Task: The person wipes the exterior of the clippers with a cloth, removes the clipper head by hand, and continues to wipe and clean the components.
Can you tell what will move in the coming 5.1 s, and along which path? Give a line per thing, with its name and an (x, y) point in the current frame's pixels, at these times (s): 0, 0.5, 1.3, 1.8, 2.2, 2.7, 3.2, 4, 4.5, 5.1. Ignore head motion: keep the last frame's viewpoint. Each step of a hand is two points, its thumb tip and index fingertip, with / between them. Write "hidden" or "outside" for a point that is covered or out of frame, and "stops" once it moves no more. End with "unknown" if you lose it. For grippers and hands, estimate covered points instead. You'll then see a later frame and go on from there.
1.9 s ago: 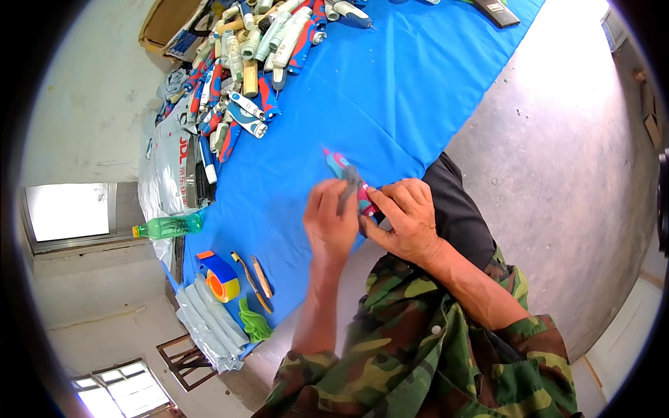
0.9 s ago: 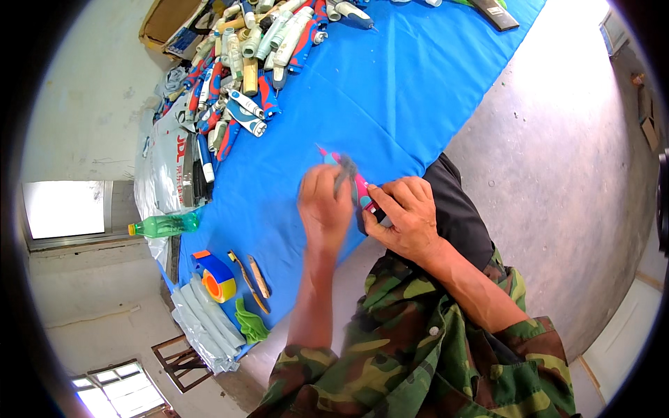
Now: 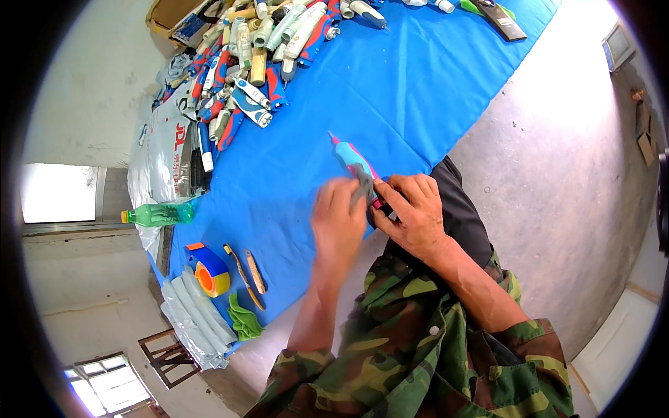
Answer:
pink and teal electric toothbrush handle: (358, 167) (356, 179) (367, 185) (376, 179) (379, 136) (373, 133) (364, 114) (377, 142) (381, 160) (370, 172)
gray cloth: (362, 185) (318, 163) (351, 171) (312, 151) (381, 161) (320, 118) (339, 125) (345, 116) stops
left hand: (359, 191)/(356, 185) (316, 169)/(312, 164) (339, 181)/(335, 174) (303, 160)/(297, 150) (361, 174)/(357, 156) (316, 129)/(310, 124) (337, 132)/(328, 126) (341, 126)/(333, 122) stops
right hand: (381, 208)/(377, 182) (376, 206)/(378, 181) (382, 204)/(381, 185) (408, 191)/(403, 180) (403, 166)/(392, 158) (406, 146)/(383, 140) (394, 125)/(373, 127) (363, 169)/(366, 143) (368, 186)/(372, 160) (361, 183)/(364, 172)

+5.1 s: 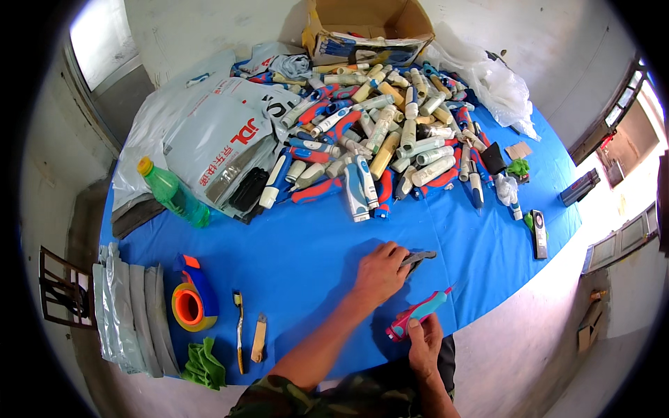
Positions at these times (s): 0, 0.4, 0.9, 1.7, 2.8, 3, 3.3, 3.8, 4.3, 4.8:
pink and teal electric toothbrush handle: (418, 313) (418, 312) (417, 312) (414, 311) (420, 320) (427, 309) (389, 10) hidden hidden hidden
right hand: (411, 319)/(410, 309) (411, 317)/(407, 311) (409, 317)/(407, 311) (404, 316)/(403, 312) (419, 320)/(413, 315) (427, 307)/(418, 305) (426, 68)/(393, 91) (397, 273)/(404, 254) (378, 286)/(390, 267) (379, 286)/(391, 266)

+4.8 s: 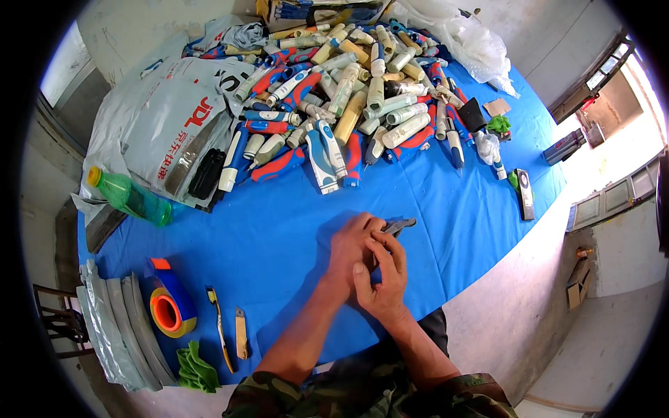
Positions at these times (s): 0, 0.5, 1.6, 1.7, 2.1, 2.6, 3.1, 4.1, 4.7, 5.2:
gray cloth: (397, 227) (396, 226) (402, 222) (402, 222) (403, 222) (392, 229) (396, 238) (448, 281) (484, 319) (472, 299)
blue and white electric toothbrush handle: (320, 162) (320, 162) (320, 162) (317, 156) (318, 163) (389, 188) (420, 277) (422, 302) stops
left hand: (380, 243)/(381, 229) (382, 244)/(381, 229) (393, 240)/(387, 225) (393, 238)/(386, 225) (393, 238)/(388, 223) (385, 237)/(383, 227) (370, 223)/(369, 216) (383, 258)/(381, 247) (403, 306)/(415, 300) (396, 270)/(399, 260)
right hand: (357, 263)/(368, 241) (357, 263)/(368, 241) (320, 191)/(336, 180) (324, 187)/(336, 177) (334, 182)/(340, 173) (417, 202)/(392, 216) (432, 291)/(414, 285) (410, 320)/(412, 307) (406, 329)/(416, 304) (407, 326)/(417, 303)

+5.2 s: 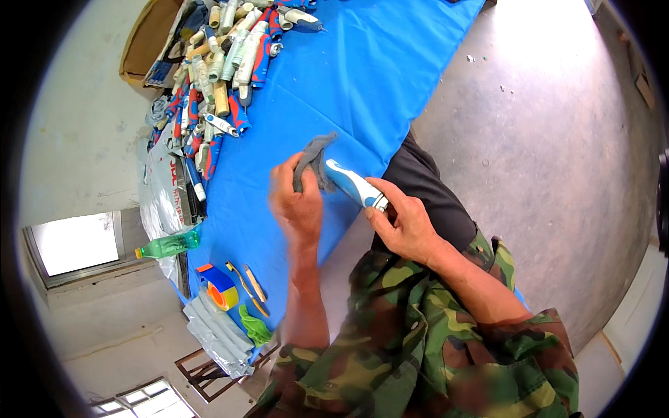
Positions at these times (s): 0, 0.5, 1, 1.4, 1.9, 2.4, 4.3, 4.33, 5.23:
gray cloth: (315, 160) (353, 175) (294, 167) stops
blue and white electric toothbrush handle: (354, 185) (363, 188) (357, 181) (359, 183) (358, 184) (359, 185) (375, 184) stops
left hand: (305, 167)/(301, 156) (345, 191)/(344, 181) (313, 185)/(306, 173) (345, 191)/(346, 185) (331, 184)/(329, 179) (341, 192)/(341, 190) (360, 191)/(359, 185) stops
right hand: (369, 214)/(369, 182) (372, 212)/(374, 186) (375, 208)/(377, 186) (376, 208)/(378, 187) (374, 206)/(377, 186) (374, 207)/(377, 185) (392, 179)/(379, 177) stops

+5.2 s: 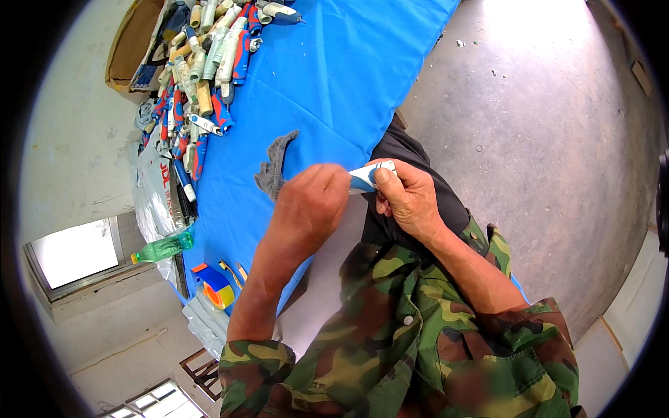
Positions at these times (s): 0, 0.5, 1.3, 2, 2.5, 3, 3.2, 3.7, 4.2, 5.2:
gray cloth: (274, 166) (274, 166) (274, 166) (274, 166) (274, 166) (274, 166) (274, 166) (274, 166) (274, 166) (355, 179)
blue and white electric toothbrush handle: (361, 179) (353, 182) (358, 181) (355, 182) (352, 184) (321, 178) (374, 178) (352, 172) (344, 180) (329, 169)
left hand: (343, 188)/(343, 181) (341, 188)/(345, 172) (345, 192)/(345, 178) (337, 184)/(333, 183) (321, 185)/(317, 187) (401, 136)/(407, 119) (366, 145)/(374, 128) (319, 176)/(318, 166) (337, 191)/(334, 189) (347, 200)/(342, 184)
right hand: (375, 170)/(363, 176) (373, 174)/(360, 173) (373, 173)/(360, 176) (372, 173)/(360, 178) (375, 171)/(363, 178) (375, 178)/(366, 170) (381, 179)/(370, 174) (372, 186)/(367, 176) (358, 210)/(360, 181) (355, 207)/(360, 188)

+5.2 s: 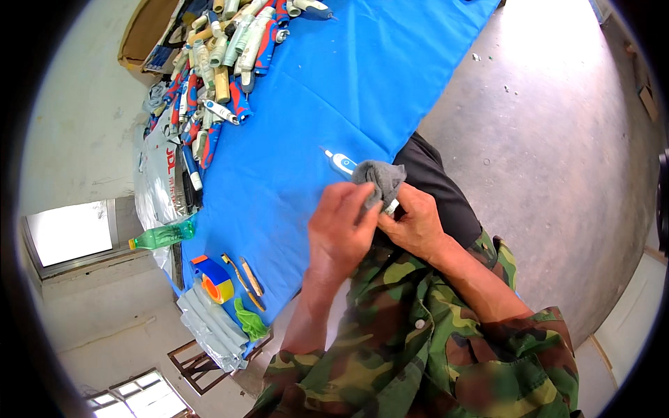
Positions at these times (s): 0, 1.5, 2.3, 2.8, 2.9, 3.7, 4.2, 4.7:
gray cloth: (377, 181) (374, 177) (360, 176) (341, 162) (364, 174) (375, 174) (362, 161) (361, 158)
blue and white electric toothbrush handle: (348, 169) (346, 175) (373, 201) (365, 195) (379, 204) (345, 171) (375, 193) (373, 190)
left hand: (366, 201)/(364, 184) (376, 197)/(371, 195) (364, 193)/(356, 194) (352, 181)/(344, 181) (368, 194)/(361, 194) (376, 196)/(370, 194) (365, 185)/(361, 180) (363, 180)/(359, 176)

